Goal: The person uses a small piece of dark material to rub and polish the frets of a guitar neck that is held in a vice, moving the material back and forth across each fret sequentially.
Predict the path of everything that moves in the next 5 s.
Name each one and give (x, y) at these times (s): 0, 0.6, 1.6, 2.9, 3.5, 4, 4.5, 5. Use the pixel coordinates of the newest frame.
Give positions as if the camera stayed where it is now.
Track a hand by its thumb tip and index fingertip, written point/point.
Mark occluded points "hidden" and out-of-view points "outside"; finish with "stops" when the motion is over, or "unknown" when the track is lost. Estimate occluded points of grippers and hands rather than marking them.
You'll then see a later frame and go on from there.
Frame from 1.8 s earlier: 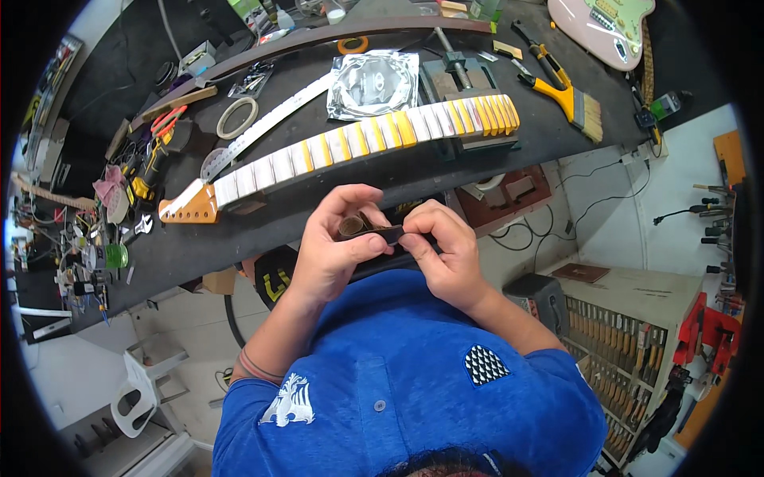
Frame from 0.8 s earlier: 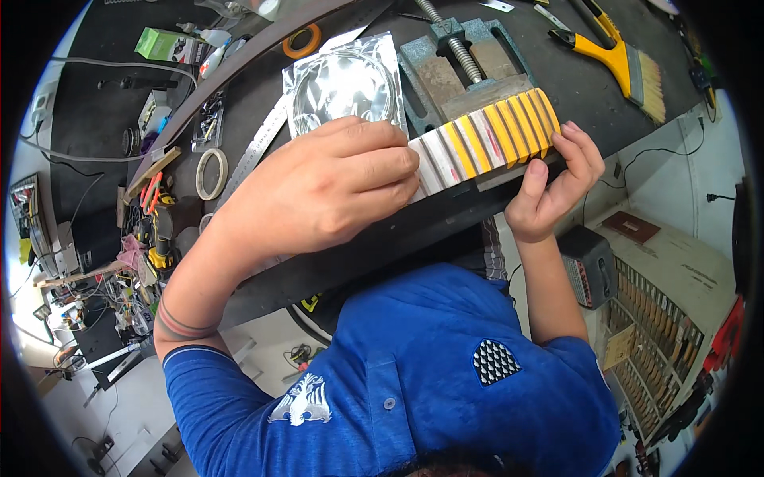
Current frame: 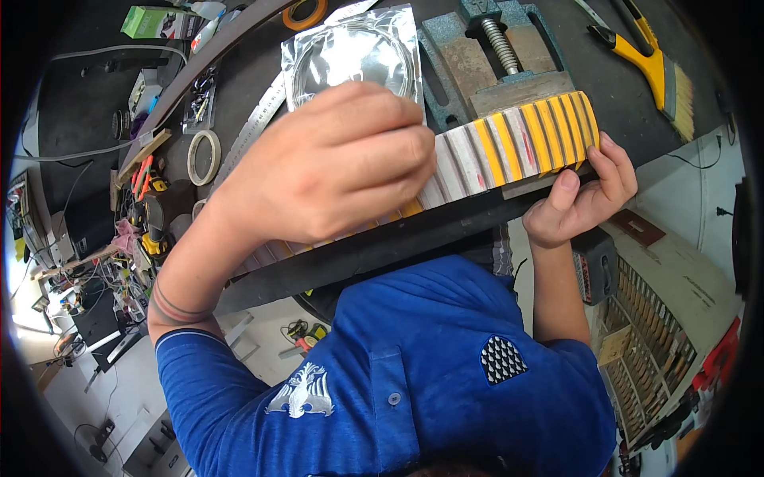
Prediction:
left hand: (380, 192)/(422, 159) (396, 220)/(427, 196) (399, 232)/(436, 202) (397, 205)/(426, 177) (391, 200)/(425, 166) (388, 187)/(420, 147) (401, 206)/(430, 178) (396, 206)/(425, 176)

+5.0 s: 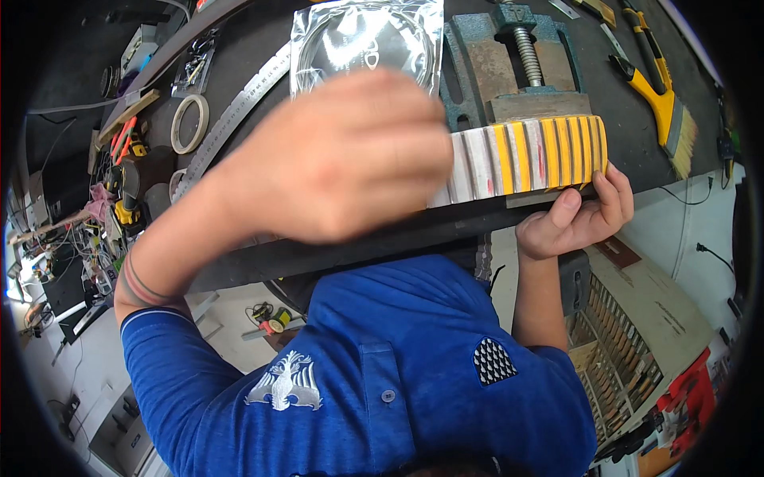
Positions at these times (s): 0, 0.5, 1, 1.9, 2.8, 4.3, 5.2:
left hand: (395, 200)/(432, 173) (364, 167)/(410, 126) (375, 220)/(405, 191) (385, 221)/(406, 198) (373, 198)/(402, 171) (383, 209)/(409, 186) (388, 294)/(396, 292)
right hand: (571, 191)/(596, 172) (575, 191)/(599, 169) (575, 191)/(601, 170) (576, 190)/(605, 170) (574, 190)/(601, 171) (576, 189)/(606, 169) (404, 280)/(414, 282)

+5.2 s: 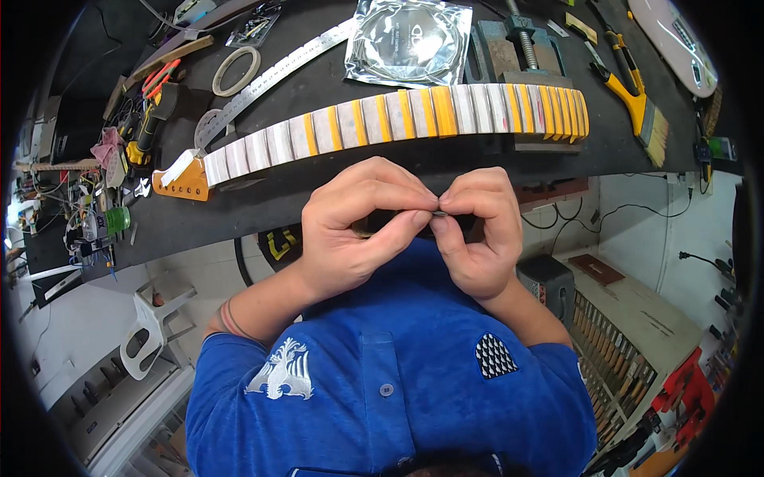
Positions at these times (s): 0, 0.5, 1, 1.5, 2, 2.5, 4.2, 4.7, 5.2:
small dark strip of sandpaper: (434, 213) (433, 207) (421, 187) hidden hidden hidden hidden hidden hidden
left hand: (417, 214)/(429, 204) (425, 215)/(423, 205) (428, 201)/(424, 191) (410, 118)/(442, 101) (389, 137)/(427, 113) (399, 151)/(422, 139) (397, 154)/(428, 129) (396, 149)/(430, 123) (392, 138)/(427, 114)
right hand: (428, 213)/(443, 202) (440, 208)/(445, 203) (439, 200)/(446, 194) (539, 153)/(552, 140) (579, 140)/(594, 123) stops

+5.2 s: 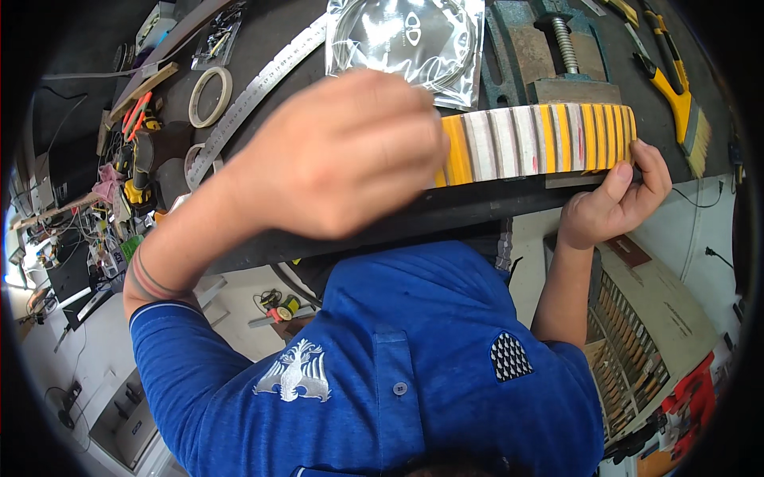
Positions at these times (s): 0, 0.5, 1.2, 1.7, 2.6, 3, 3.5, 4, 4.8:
left hand: (392, 179)/(432, 150) (398, 182)/(428, 159) (378, 129)/(417, 97) (385, 172)/(427, 138) (372, 197)/(401, 168) (373, 220)/(399, 194) (382, 212)/(401, 183) (372, 198)/(401, 166) (390, 198)/(410, 175)

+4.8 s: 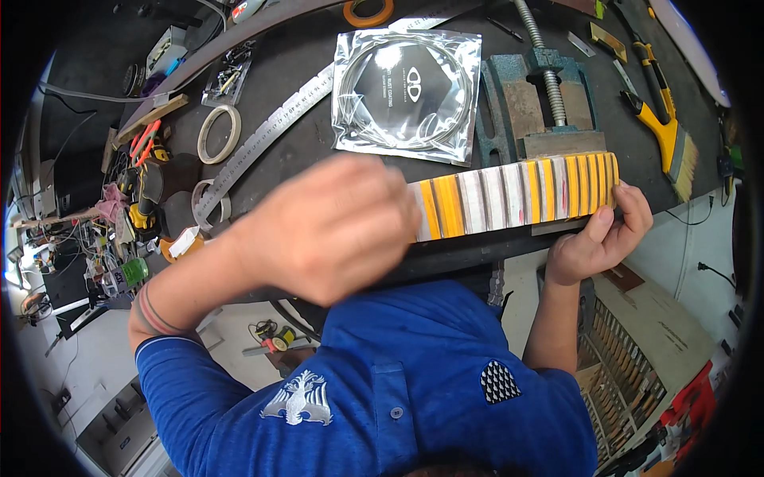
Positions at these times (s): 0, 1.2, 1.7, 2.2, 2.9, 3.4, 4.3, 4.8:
small dark strip of sandpaper: hidden hidden hidden hidden (394, 336) (385, 338) (392, 322) (364, 318)
left hand: (389, 246)/(407, 227) (392, 278)/(406, 252) (382, 325)/(394, 318) (367, 320)/(371, 306) (378, 333)/(378, 333) (379, 340)/(375, 339) (388, 330)/(379, 326) (380, 341)/(371, 318)
right hand: (607, 207)/(619, 185) (609, 209)/(620, 185) (441, 252)/(417, 185) (436, 248)/(422, 184) (393, 333)/(391, 327) (392, 335)/(392, 341) (400, 326)/(404, 327) (397, 319)/(407, 316)

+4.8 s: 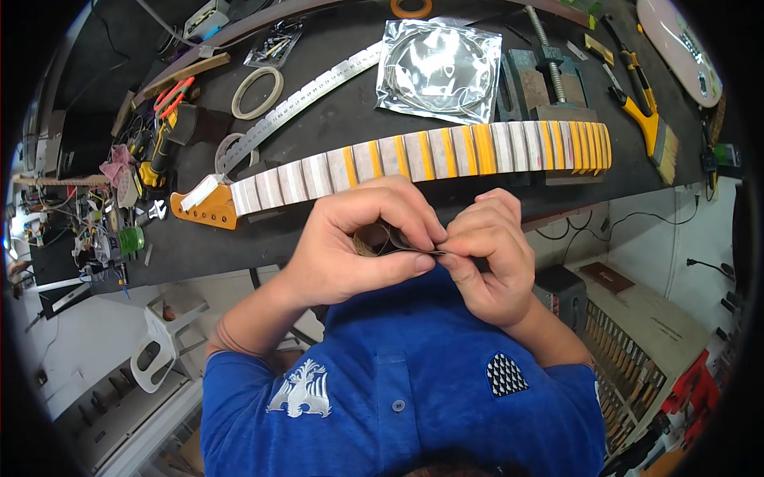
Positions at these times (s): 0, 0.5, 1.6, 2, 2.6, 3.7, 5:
left hand: (425, 268)/(422, 239) (407, 175)/(423, 158) (396, 195)/(424, 171) (399, 202)/(426, 179) (401, 174)/(423, 160) (381, 175)/(421, 153) (396, 204)/(420, 186)
right hand: (437, 254)/(449, 246) (529, 171)/(534, 153) (531, 179)/(538, 157) stops

